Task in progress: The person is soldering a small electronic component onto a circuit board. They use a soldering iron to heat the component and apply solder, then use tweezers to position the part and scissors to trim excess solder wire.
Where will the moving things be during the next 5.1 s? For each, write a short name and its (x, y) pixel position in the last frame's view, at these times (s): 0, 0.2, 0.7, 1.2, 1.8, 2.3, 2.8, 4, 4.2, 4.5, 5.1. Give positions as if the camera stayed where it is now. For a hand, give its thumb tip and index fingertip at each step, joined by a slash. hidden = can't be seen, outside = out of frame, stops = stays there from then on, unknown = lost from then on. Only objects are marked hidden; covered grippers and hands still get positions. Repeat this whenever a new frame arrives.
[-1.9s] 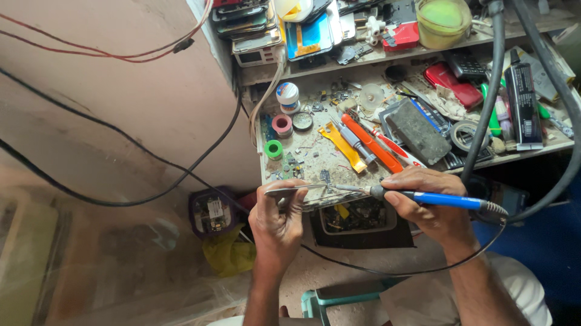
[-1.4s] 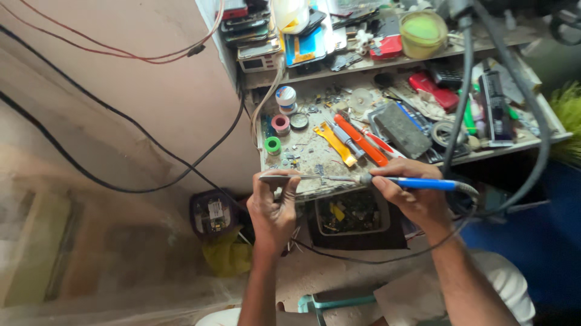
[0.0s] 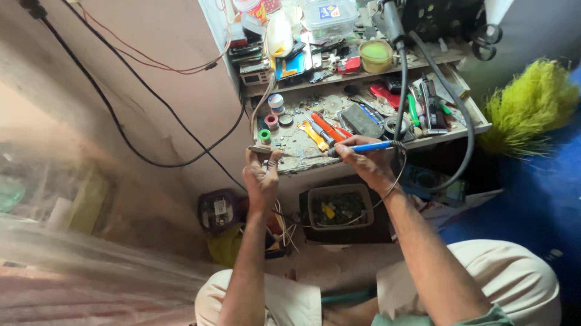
blue soldering iron: (356, 149) (361, 148) (359, 148) (361, 156) (359, 161) stops
right hand: (339, 147)/(338, 149) (342, 147)/(339, 148) (341, 146)/(339, 145) (345, 155)/(344, 151) (343, 161)/(342, 155) stops

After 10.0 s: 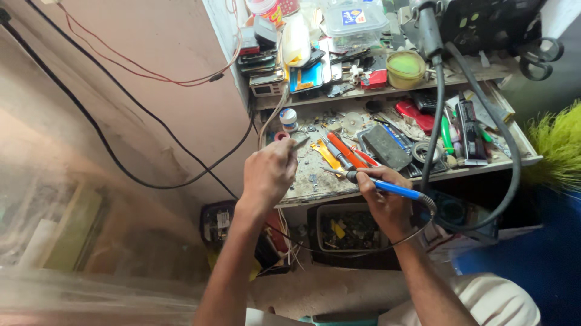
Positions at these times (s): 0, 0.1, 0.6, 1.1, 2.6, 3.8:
blue soldering iron: (378, 184) (376, 184) (374, 186) (374, 185) (376, 191) (368, 194)
metal tweezers: (298, 145) (306, 149) (309, 154) (303, 183) (285, 190) (266, 190)
left hand: (295, 152)/(293, 147) (298, 158)/(299, 150) (303, 163)/(302, 156) (299, 190)/(303, 180) (285, 194)/(288, 180) (286, 189)/(284, 183)
right hand: (361, 175)/(361, 172) (360, 175)/(360, 172) (357, 177)/(359, 174) (356, 176)/(357, 172) (356, 184)/(356, 178) (346, 193)/(348, 184)

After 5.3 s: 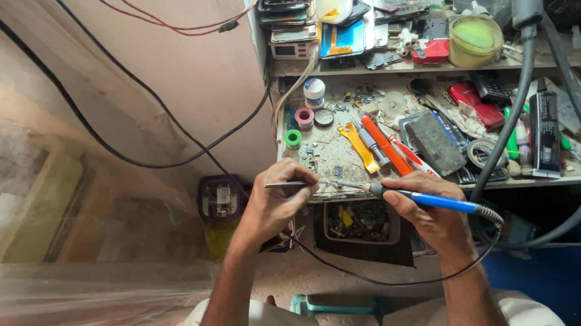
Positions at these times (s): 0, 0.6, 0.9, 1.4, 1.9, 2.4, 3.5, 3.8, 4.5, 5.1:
blue soldering iron: (416, 197) (415, 197) (417, 196) (419, 196) (415, 198) (415, 198) (425, 188) (486, 239) (507, 291) (505, 290)
metal tweezers: (290, 185) (290, 185) (290, 185) (290, 185) (286, 184) (287, 186) (299, 174) (299, 188) (362, 160) (412, 137)
left hand: (314, 188)/(311, 181) (313, 189)/(312, 181) (312, 189)/(311, 181) (310, 188)/(308, 179) (308, 186)/(305, 179) (310, 190)/(307, 182) (321, 182)/(306, 150) (303, 184)/(304, 166) (398, 122)/(377, 101) (349, 125)/(341, 117)
right hand: (388, 196)/(387, 182) (386, 196)/(387, 183) (388, 194)/(387, 182) (390, 192)/(390, 180) (388, 195)/(388, 185) (389, 193)/(388, 184) (404, 179)/(396, 168) (454, 229)/(458, 202) (482, 276)/(492, 256) (478, 275)/(491, 257)

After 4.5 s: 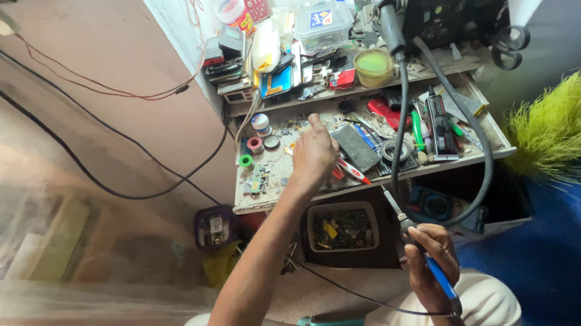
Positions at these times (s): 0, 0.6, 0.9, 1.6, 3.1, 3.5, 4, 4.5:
metal tweezers: (292, 164) (322, 145) stops
grey rectangular block: (356, 149) (356, 149) (356, 149) (356, 149) (363, 130) stops
left hand: (332, 135)/(314, 122) (291, 144)/(286, 138) (288, 133)/(291, 128) (286, 141)/(301, 134) (368, 160)/(358, 96) (295, 138)/(311, 133) (314, 138)/(311, 127) (332, 120)/(330, 117)

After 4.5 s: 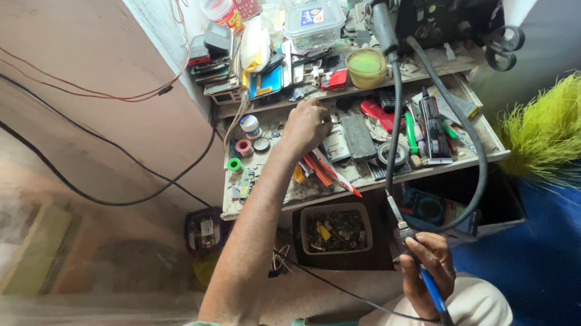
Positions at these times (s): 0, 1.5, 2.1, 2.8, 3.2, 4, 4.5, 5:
blue soldering iron: (419, 263) (409, 262) (301, 214) (296, 209) (307, 208) (292, 204) (273, 204) (257, 197)
short piece of solder wire: hidden hidden hidden (266, 208) (270, 209) (281, 239) (288, 259) (283, 243)
left hand: (329, 123)/(327, 121) (259, 179)/(257, 177) (262, 209)/(262, 200) (266, 217)/(259, 201) (261, 217)/(257, 209) (285, 241)/(288, 242) (283, 262)/(281, 253) (276, 245)/(275, 237)
right hand: (400, 256)/(408, 241) (389, 253)/(397, 240) (285, 217)/(283, 202) (279, 211)/(281, 199) (290, 211)/(293, 198) (302, 212)/(274, 188) (392, 161)/(392, 149) (507, 36)/(518, 35)

